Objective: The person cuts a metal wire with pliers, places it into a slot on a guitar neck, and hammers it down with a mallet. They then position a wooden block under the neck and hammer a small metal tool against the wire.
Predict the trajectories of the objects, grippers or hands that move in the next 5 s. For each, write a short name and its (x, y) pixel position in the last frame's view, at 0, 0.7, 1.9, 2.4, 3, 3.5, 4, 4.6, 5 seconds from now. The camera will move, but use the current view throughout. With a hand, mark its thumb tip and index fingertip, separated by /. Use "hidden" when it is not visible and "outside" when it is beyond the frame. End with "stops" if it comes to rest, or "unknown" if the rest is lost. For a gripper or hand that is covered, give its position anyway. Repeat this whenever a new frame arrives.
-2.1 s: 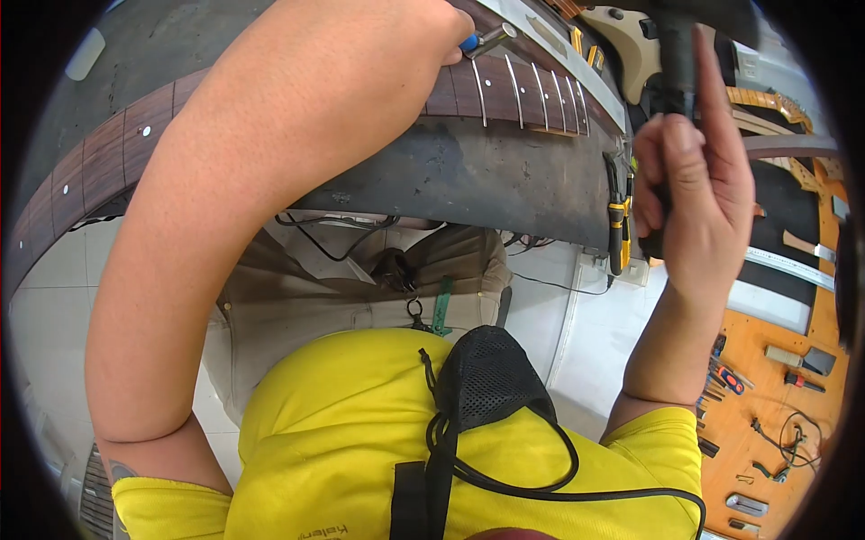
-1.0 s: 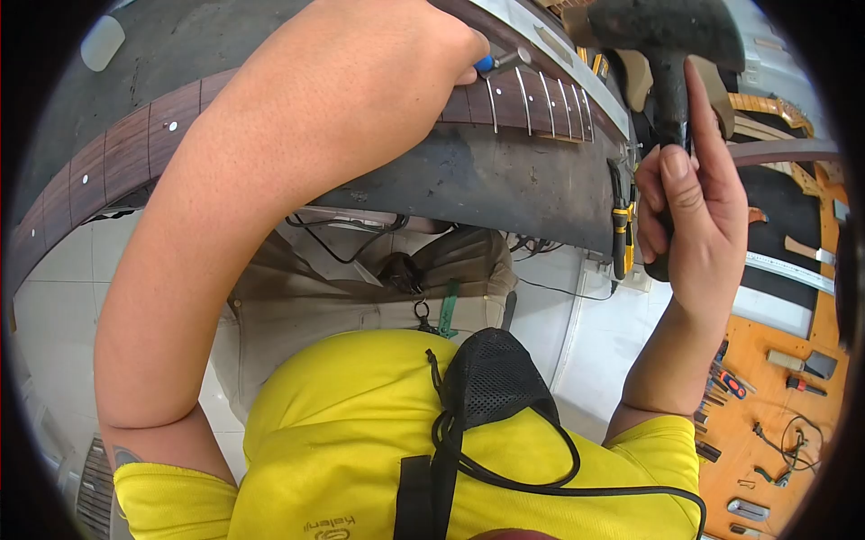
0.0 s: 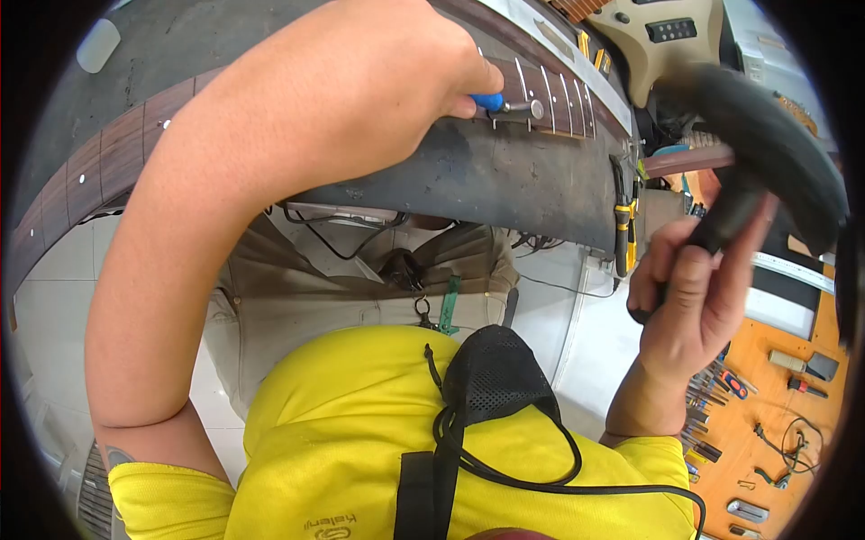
black mallet with brass face: (743, 186) (780, 214) (661, 153) (617, 137) (651, 183) (633, 182) (637, 181) (675, 190) (662, 237)
blue-handled metal fret setter: (500, 104) (516, 25) (514, 99) (513, 103) (473, 4) (470, 0) (478, 22) (485, 45) (448, 84)
guitar neck with rosewood fretboard: (169, 111) (169, 111) (169, 111) (169, 111) (169, 111) (169, 111) (169, 111) (169, 111) (423, 94)
left hand: (473, 102)/(476, 91) (519, 60)/(508, 45) (508, 105)/(509, 73) (508, 110)/(509, 79) (487, 9)/outside (463, 4)/outside (398, 3)/outside (440, 74)/(438, 20) (448, 135)/(496, 70)
right hand: (686, 253)/(744, 168) (746, 275)/(775, 208) (681, 233)/(715, 158) (619, 215)/(658, 144) (639, 220)/(658, 186) (622, 207)/(629, 182) (628, 205)/(630, 180) (663, 219)/(637, 199) (662, 270)/(655, 256)

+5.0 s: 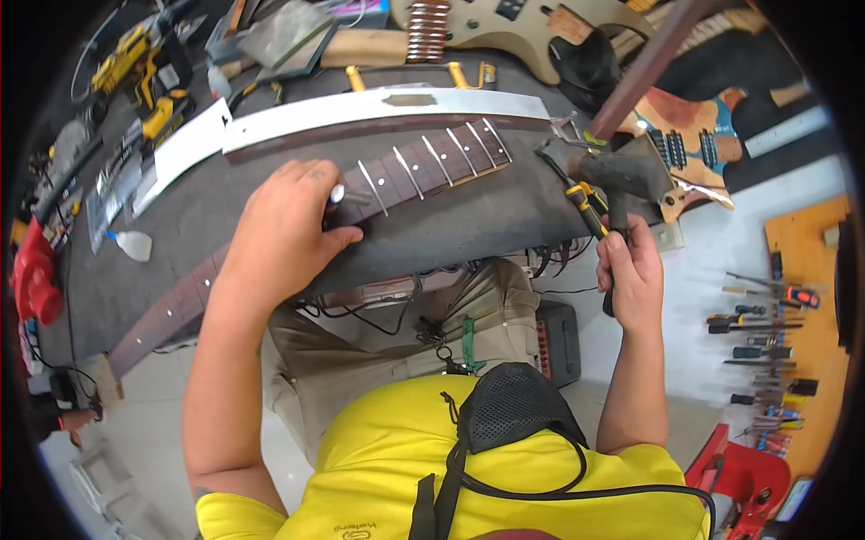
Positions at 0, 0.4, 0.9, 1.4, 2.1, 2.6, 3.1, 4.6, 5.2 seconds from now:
black mallet with brass face: (619, 193) (581, 134) (581, 135) (577, 143) stops
blue-handled metal fret setter: (335, 197) (322, 192) (218, 207) (209, 217) stops
guitar neck with rosewood fretboard: (318, 216) (331, 206) (279, 237) (272, 247) (242, 267) (250, 253) (264, 236) (225, 244) (225, 244)
left hand: (338, 233)/(335, 182) (355, 221)/(333, 176) (214, 217)/(206, 192) (225, 302)/(196, 270) (241, 300)/(199, 262) (233, 300)/(198, 253) (238, 279)/(215, 229) (326, 378)/(320, 370) (328, 367)/(319, 359)
right hand: (609, 229)/(603, 218) (610, 164)/(619, 154) (615, 154)/(621, 136) unknown

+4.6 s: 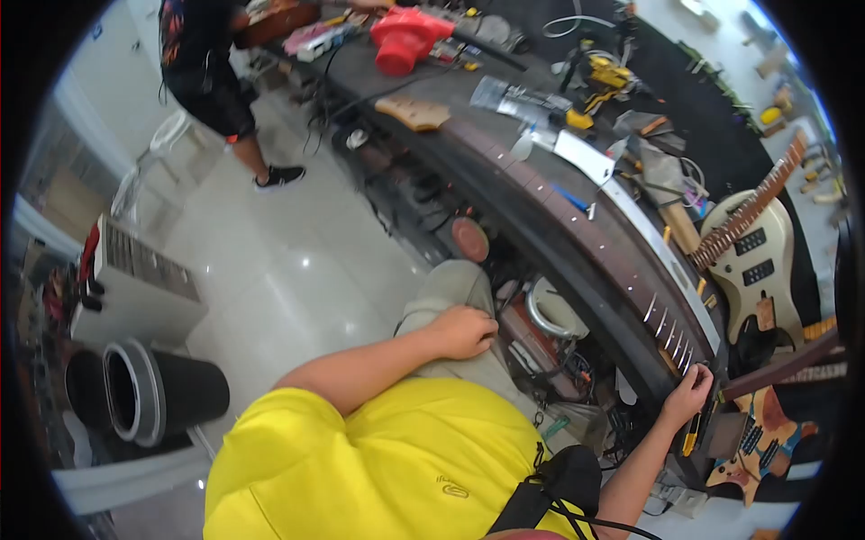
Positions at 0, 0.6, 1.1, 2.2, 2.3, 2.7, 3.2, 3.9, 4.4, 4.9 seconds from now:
left hand: (487, 340)/(488, 332) (490, 337)/(487, 329) (500, 340)/(503, 330) (573, 429)/(583, 458) (422, 462)/(513, 517) (225, 444)/(232, 498) (527, 418)/(562, 441) (598, 395)/(585, 401) unknown
right hand: (698, 360)/(698, 362) (693, 369)/(692, 370) (694, 372)/(697, 370) (599, 447)/(598, 446) (591, 464)/(588, 463) (620, 475)/(610, 472) (609, 439)/(594, 443) (591, 413)/(585, 423) unknown

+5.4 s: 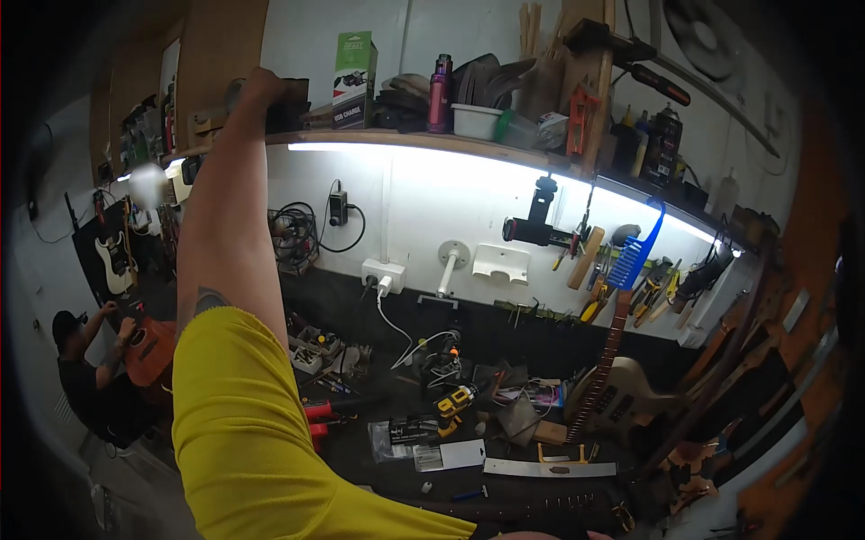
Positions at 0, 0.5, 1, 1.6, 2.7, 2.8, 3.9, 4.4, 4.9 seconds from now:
guitar neck with rosewood fretboard: (466, 512) (466, 512) (466, 512) (466, 512) (466, 512) (466, 512) (500, 501) (507, 499) (507, 502)
short wooden block with gray sandpaper top: (288, 94) (253, 43) (351, 362) (489, 498) (515, 526) (515, 527) (520, 531) (538, 518) (543, 521)
left hand: (291, 83)/(267, 77) (254, 55)/(222, 42) (407, 412)/(359, 367) (507, 495)/(496, 482) (537, 514)/(534, 498) (535, 518)/(533, 500) outside/(521, 528) (548, 534)/(531, 517) (543, 539)/(527, 526)
right hand: (592, 539)/(562, 534) (605, 525)/(577, 524) (604, 499)/(602, 501) (588, 510)/(589, 509) outside outside (582, 513)/(597, 487) (592, 512)/(612, 482) (588, 513)/(607, 486)

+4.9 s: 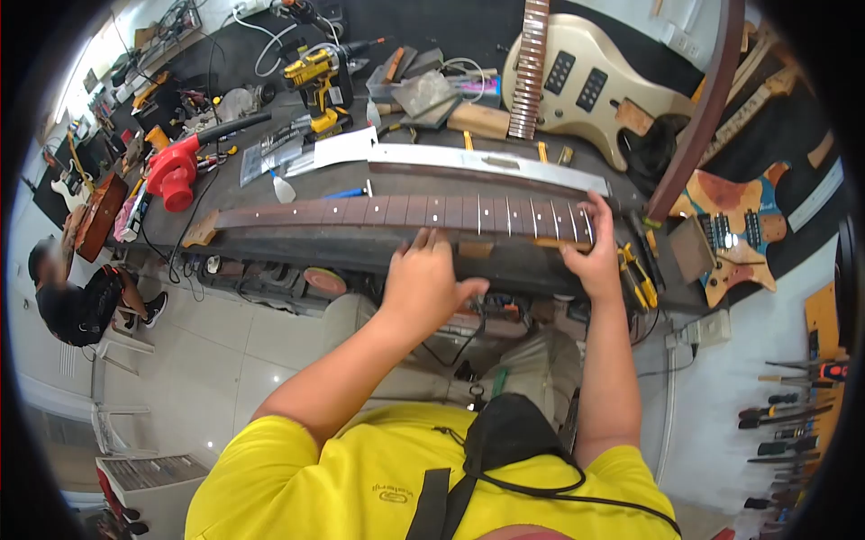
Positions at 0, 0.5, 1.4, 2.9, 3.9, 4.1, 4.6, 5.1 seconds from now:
blue-handled metal fret setter: (347, 193) (347, 193) (347, 193) (347, 193) (347, 193) (347, 193) (343, 194) (372, 119)
long light wooden block: (478, 120) (484, 122) (401, 69) (263, 232) (267, 217) (265, 218) hidden hidden
left hand: (473, 280)/(440, 248) (472, 118)/(470, 105) (394, 71)/(390, 22) (296, 233)/(228, 228) (298, 228)/(228, 214) (294, 235)/(228, 218) (349, 192)/(352, 177) (372, 139)/(375, 136)
right hand: (565, 241)/(590, 187) (565, 247)/(592, 191) (566, 243)/(594, 188) (568, 249)/(594, 202) (565, 243)/(596, 198) (565, 240)/(595, 197) (573, 244)/(601, 197) (650, 267)/(657, 258)

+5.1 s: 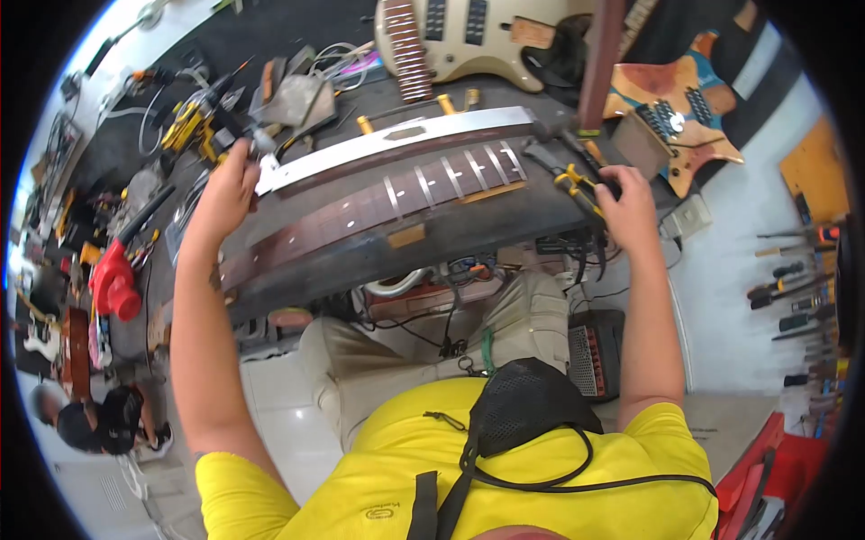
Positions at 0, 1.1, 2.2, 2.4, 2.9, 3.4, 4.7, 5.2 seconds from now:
black mallet with brass face: (578, 148) (446, 81) (434, 80) (434, 84) (447, 71) (423, 92) (472, 71) (461, 89)
blue-handled metal fret setter: (255, 151) (378, 172) (356, 159) (355, 160) (372, 162) (372, 176) (375, 181) (378, 178)
short wooden block with gray sandpaper top: (406, 234) (406, 234) (406, 234) (406, 234) (406, 234) (406, 234) (387, 237) (379, 233)
left hand: (261, 172)/(264, 166) (361, 184)/(360, 171) (350, 169)/(349, 158) (350, 169)/(346, 158) (357, 174)/(353, 156) (356, 189)/(354, 176) (372, 229)/(354, 194) (367, 192)/(364, 184)
right hand: (602, 181)/(607, 169) (465, 146)/(442, 74) (445, 143)/(440, 86) (449, 146)/(443, 91) (456, 131)/(451, 80) (433, 154)/(413, 88) (462, 127)/(461, 108) (456, 131)/(454, 122)

